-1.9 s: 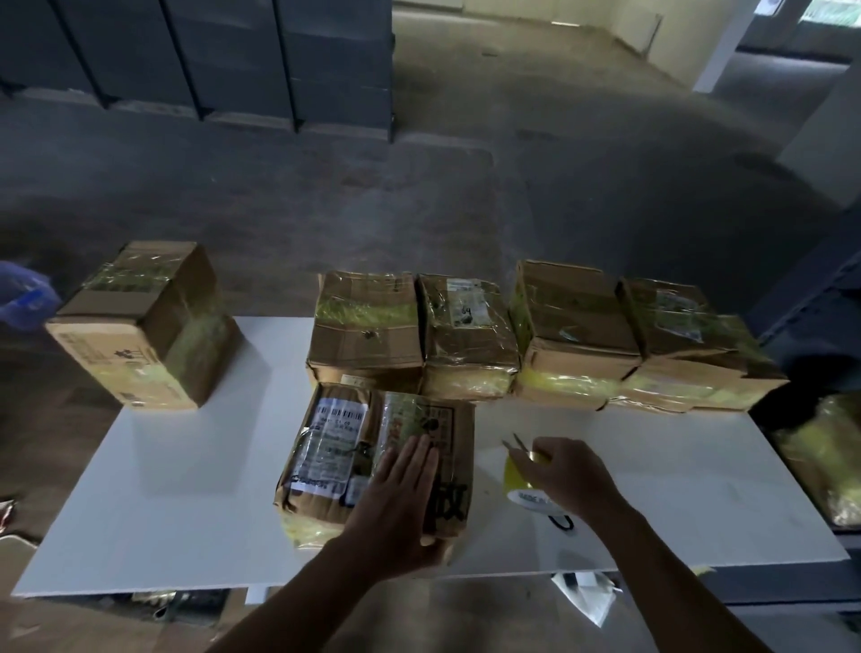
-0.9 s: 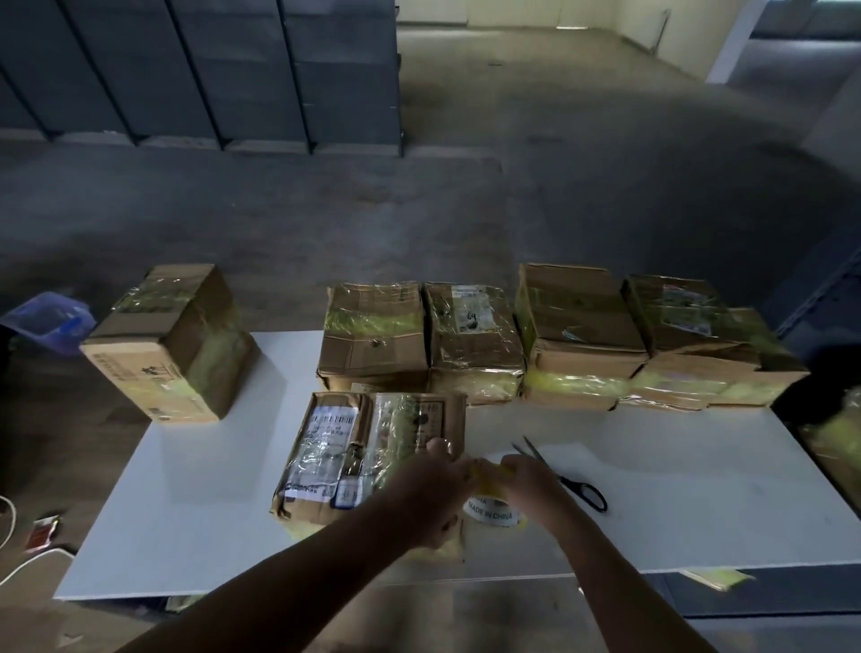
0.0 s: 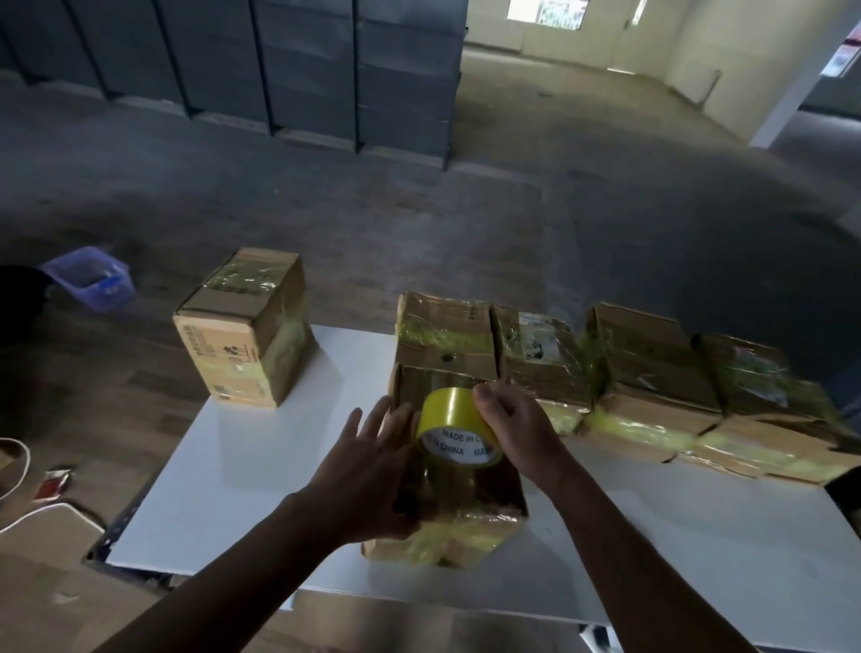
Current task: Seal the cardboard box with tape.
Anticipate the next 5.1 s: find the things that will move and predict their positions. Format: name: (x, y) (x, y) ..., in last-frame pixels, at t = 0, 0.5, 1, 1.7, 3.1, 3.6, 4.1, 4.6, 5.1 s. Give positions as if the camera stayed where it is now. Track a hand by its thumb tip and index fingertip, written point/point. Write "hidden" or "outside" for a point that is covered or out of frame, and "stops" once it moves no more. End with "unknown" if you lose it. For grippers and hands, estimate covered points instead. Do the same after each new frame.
cardboard box with shipping label and black characters: (444, 478) (424, 466) (431, 466) (423, 462) (460, 481) (434, 491) stops
yellow tape roll: (459, 428) (471, 424) (483, 423) (531, 428) (493, 446) (404, 448) (458, 459) (472, 460) (495, 464)
left hand: (419, 537)/(418, 431) (391, 506)/(400, 399) (416, 546)/(406, 440) (469, 533)/(443, 434) (449, 531)/(443, 450) (366, 532)/(375, 439) (395, 530)/(402, 434) (408, 551)/(413, 446) (451, 552)/(457, 448)
right hand: (473, 387)/(477, 418) (462, 381)/(482, 413) (479, 384)/(497, 415) (534, 387)/(540, 421) (500, 407)/(513, 440) (407, 412)/(413, 424) (450, 419)/(474, 442) (467, 424)/(493, 454) (495, 430)/(508, 462)

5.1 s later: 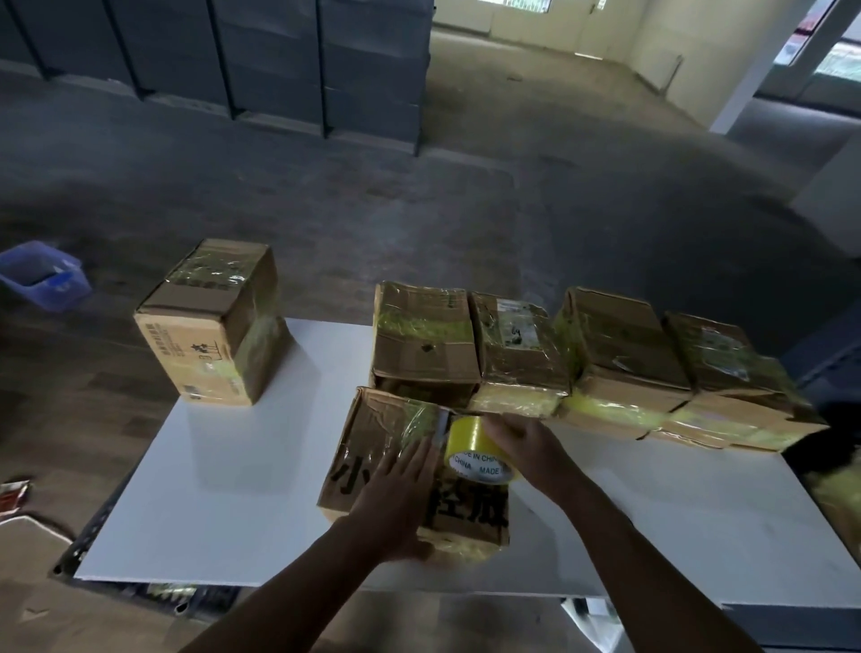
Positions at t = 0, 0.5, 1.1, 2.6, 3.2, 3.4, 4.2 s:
cardboard box with shipping label and black characters: (417, 474) (417, 470) (423, 471) (476, 462) (426, 457) (431, 454) (428, 445)
yellow tape roll: (479, 451) (526, 462) (581, 499) (513, 413) (477, 418) (480, 420) (503, 421)
left hand: (437, 539)/(440, 436) (490, 541)/(480, 433) (487, 551)/(500, 456) (449, 512)/(462, 427) (416, 510)/(416, 389) (435, 523)/(425, 409) (496, 506)/(468, 398)
right hand: (478, 418)/(491, 448) (517, 418)/(546, 448) (564, 459)/(595, 492) (527, 368)/(519, 404) (471, 361)/(489, 404) (475, 373)/(483, 406) (512, 378)/(509, 404)

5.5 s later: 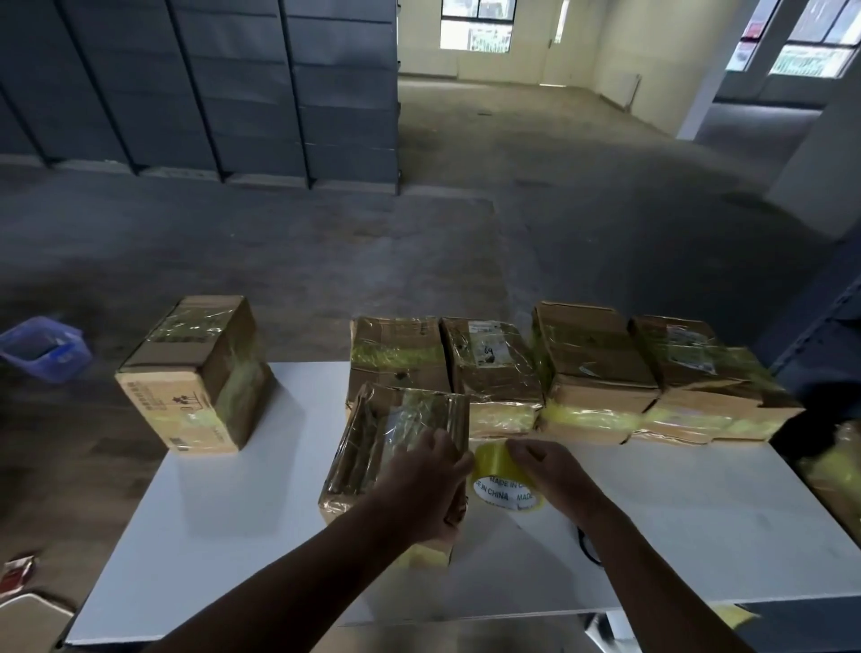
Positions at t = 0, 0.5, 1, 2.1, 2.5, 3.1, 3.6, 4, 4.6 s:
cardboard box with shipping label and black characters: (397, 471) (394, 474) (395, 489) (405, 491) (402, 491) (400, 493) (401, 495) (402, 490) (407, 491)
yellow tape roll: (506, 477) (494, 508) (447, 461) (419, 464) (421, 462) (456, 465) (489, 468) (497, 472) (535, 496)
left hand: (456, 517)/(470, 445) (438, 516)/(465, 464) (390, 538)/(391, 456) (351, 550)/(352, 454) (388, 546)/(381, 451) (413, 549)/(416, 457) (410, 579)/(412, 476) (466, 573)/(455, 478) (451, 536)/(465, 467)
right hand: (504, 440)/(499, 462) (485, 470)/(498, 496) (448, 422)/(461, 448) (425, 430)/(449, 448) (429, 428)/(442, 452) (447, 434)/(480, 448) (480, 437)/(510, 455) (486, 437)/(514, 458) (513, 469)/(538, 492)

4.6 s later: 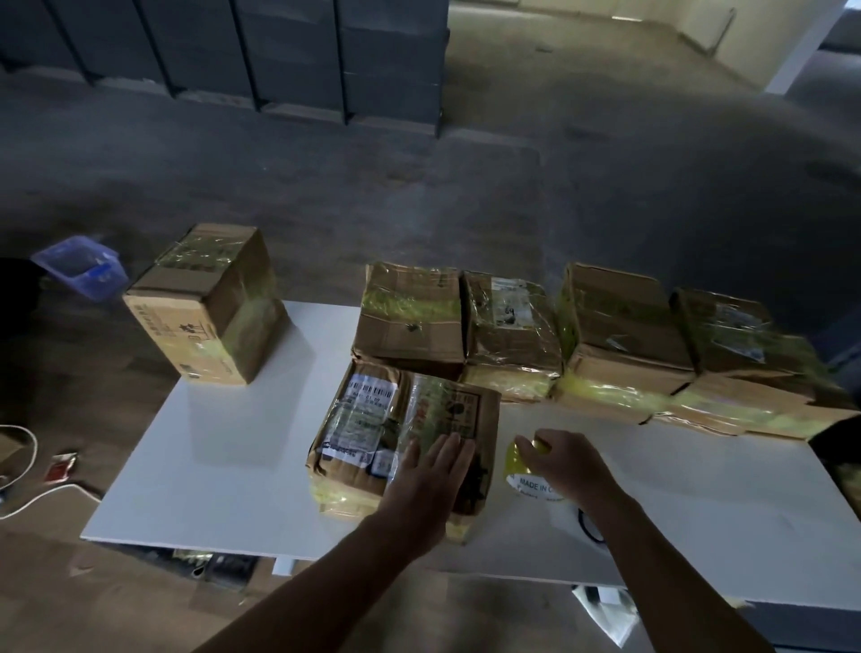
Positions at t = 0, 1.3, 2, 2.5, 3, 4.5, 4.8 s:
cardboard box with shipping label and black characters: (404, 447) (382, 446) (393, 456) (402, 460) (412, 461) stops
yellow tape roll: (535, 471) (464, 563) (464, 563) (464, 563) (464, 563) (455, 592) (454, 595)
black-handled scissors: (588, 520) (588, 520) (588, 520) (588, 520) (592, 492) (546, 566) (555, 556)
left hand: (444, 496)/(466, 431) (429, 552)/(444, 508) (446, 551)/(451, 497) (470, 540)/(473, 499) (458, 550)/(463, 503) (436, 564)/(405, 552) (436, 569)/(409, 554)
right hand: (518, 438)/(540, 465) (490, 428)/(486, 449) (474, 465)/(487, 474) (550, 493)/(550, 504) (588, 504)/(595, 491) (549, 559)/(528, 534) (557, 549)/(535, 524)

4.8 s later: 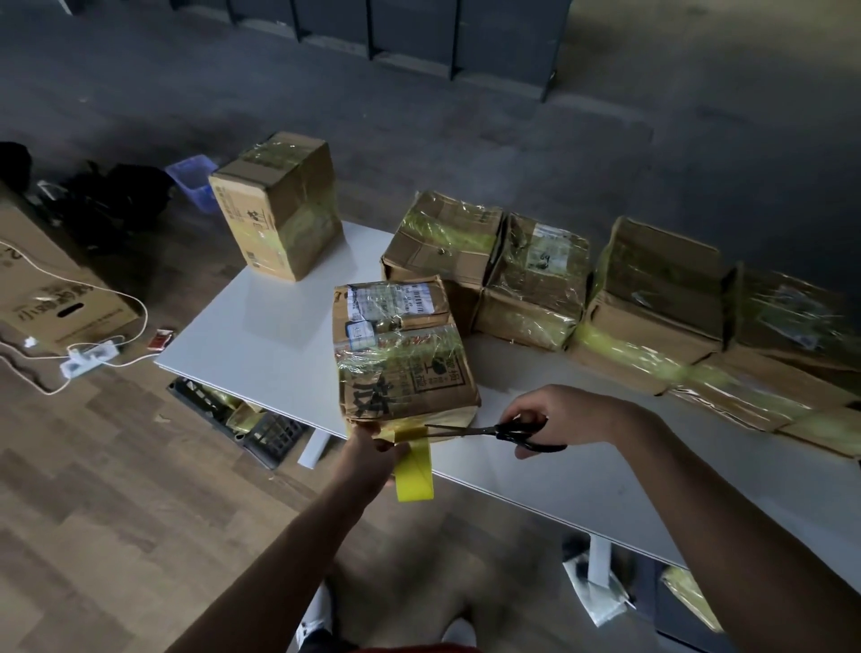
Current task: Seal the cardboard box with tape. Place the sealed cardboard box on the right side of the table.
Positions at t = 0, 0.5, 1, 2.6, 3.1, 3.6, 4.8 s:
cardboard box with shipping label and black characters: (402, 355) (402, 355) (402, 355) (402, 355) (402, 355) (402, 355) (383, 347)
yellow tape roll: (413, 469) (414, 465) (413, 466) (526, 464) (559, 448) (561, 443) (554, 441)
black-handled scissors: (490, 431) (476, 429) (459, 426) (587, 455) (603, 457) (597, 432) (608, 448)
left hand: (404, 445)/(386, 430) (406, 454)/(394, 440) (406, 454)/(392, 438) (504, 453)/(513, 442) (525, 428)/(519, 425) (524, 423)/(523, 418) (399, 446)/(413, 406)
right hand: (512, 452)/(500, 431) (494, 449)/(483, 429) (473, 443)/(468, 432) (594, 479)/(597, 462) (606, 470)/(630, 463) (598, 436)/(605, 420) (422, 379)/(462, 389)

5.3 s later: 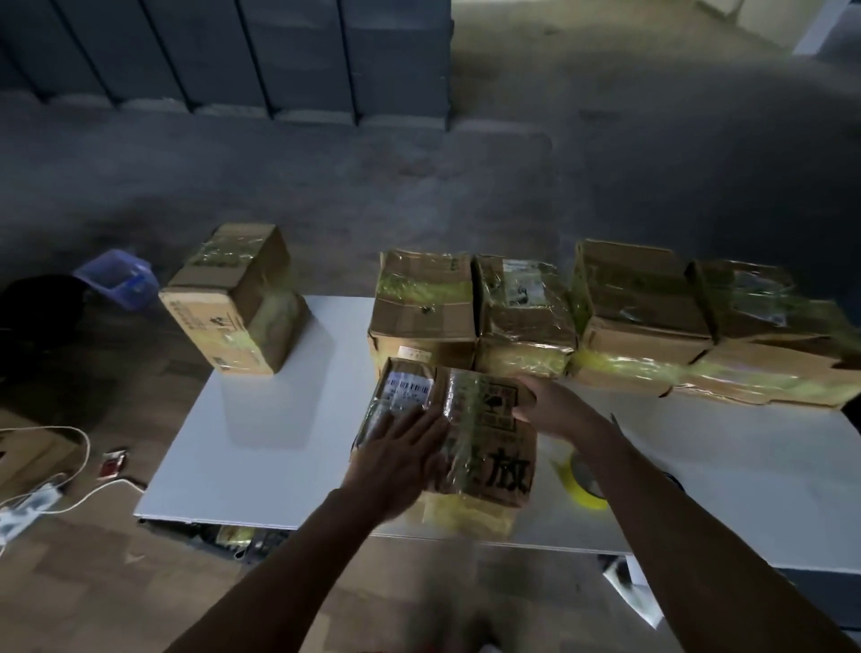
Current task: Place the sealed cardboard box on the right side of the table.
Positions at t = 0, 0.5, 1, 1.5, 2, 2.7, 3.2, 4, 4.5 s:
cardboard box with shipping label and black characters: (447, 444) (443, 435) (445, 433) (444, 434) (430, 446) (322, 414) (309, 378) (311, 321) (319, 300)
left hand: (447, 450)/(451, 413) (431, 401)/(374, 375) (418, 406)/(408, 420) (401, 399)/(401, 418) (406, 410)/(361, 398) (266, 380)/(265, 396) (273, 352)/(279, 336) (278, 356)/(301, 317) (298, 325)/(310, 299)
right hand: (509, 412)/(509, 378) (442, 406)/(477, 377) (461, 404)/(532, 386) (470, 407)/(501, 439) (451, 423)/(477, 376) (336, 398)/(382, 389) (321, 375)/(349, 397) (356, 339)/(364, 306) (346, 335)/(359, 309)

